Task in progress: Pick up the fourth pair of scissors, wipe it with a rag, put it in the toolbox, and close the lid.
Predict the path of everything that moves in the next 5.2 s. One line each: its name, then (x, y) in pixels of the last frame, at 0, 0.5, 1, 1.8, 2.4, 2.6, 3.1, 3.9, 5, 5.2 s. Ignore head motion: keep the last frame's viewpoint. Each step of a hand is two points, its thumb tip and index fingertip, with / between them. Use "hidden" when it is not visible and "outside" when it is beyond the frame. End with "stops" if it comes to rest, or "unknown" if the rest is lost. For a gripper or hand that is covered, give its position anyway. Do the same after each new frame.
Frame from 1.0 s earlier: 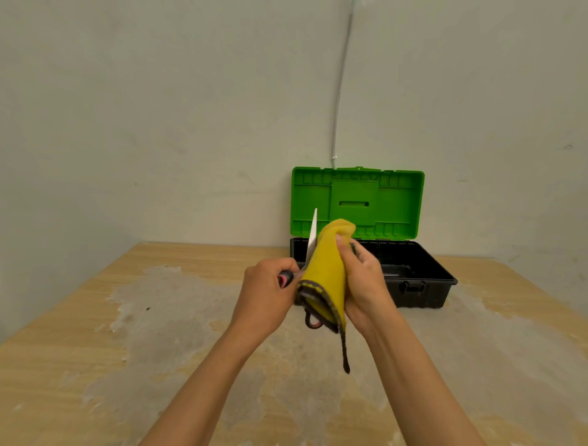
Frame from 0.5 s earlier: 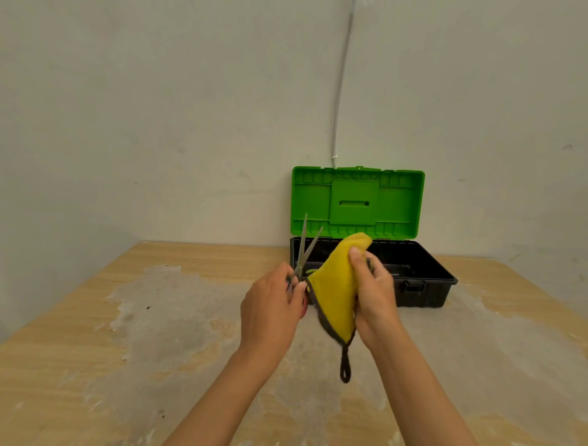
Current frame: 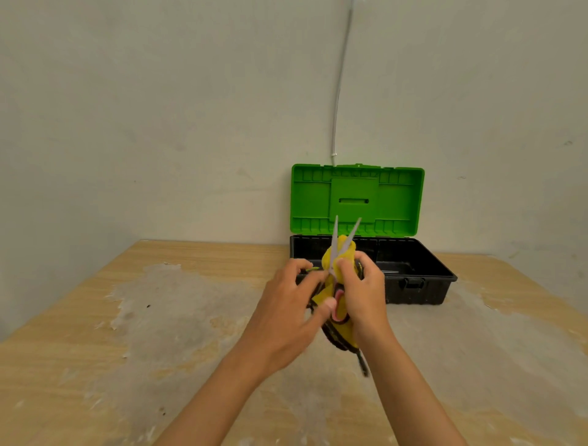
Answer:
scissors with pink and black handles: (332, 271) (317, 276) (298, 280) (299, 305) (301, 307) (310, 303) (334, 257) (348, 274) (342, 272) (342, 272)
yellow rag with dark trim: (341, 296) (333, 297) (342, 292) (328, 267) (368, 341) stops
left hand: (336, 295)/(334, 273) (323, 279)/(311, 292) (308, 281)/(289, 299) (309, 307)/(285, 319) (308, 309)/(290, 328) (310, 301)/(307, 320) (317, 265)/(320, 272) (315, 250)/(320, 249) (318, 192)/(322, 164) (323, 208)/(326, 178)
right hand: (338, 261)/(331, 262) (326, 258)/(318, 258) (357, 253)/(343, 253) (317, 268)/(310, 250) (340, 324)/(352, 311) (349, 307)/(350, 293) (347, 267)/(329, 266) (346, 258)/(337, 264) (365, 192)/(365, 164) (374, 207)/(377, 178)

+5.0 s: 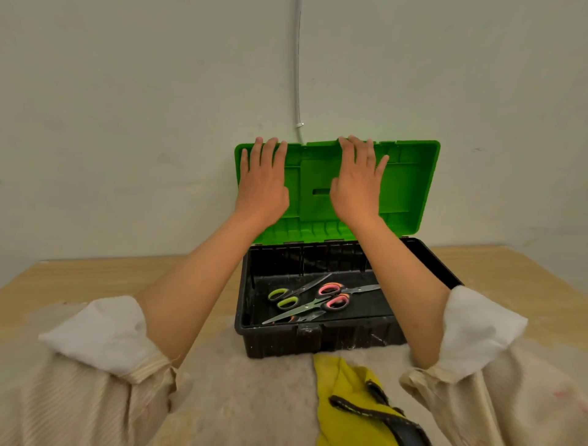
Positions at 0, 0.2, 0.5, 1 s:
green toolbox lid: (333, 191) (347, 197) (368, 262) (363, 286)
left hand: (276, 185)/(280, 141) (282, 217)/(284, 167) (310, 332)/(298, 284) (324, 416)/(312, 373)
right hand: (348, 181)/(347, 137) (362, 208)/(367, 163) (372, 311)/(382, 275) (342, 415)/(346, 388)

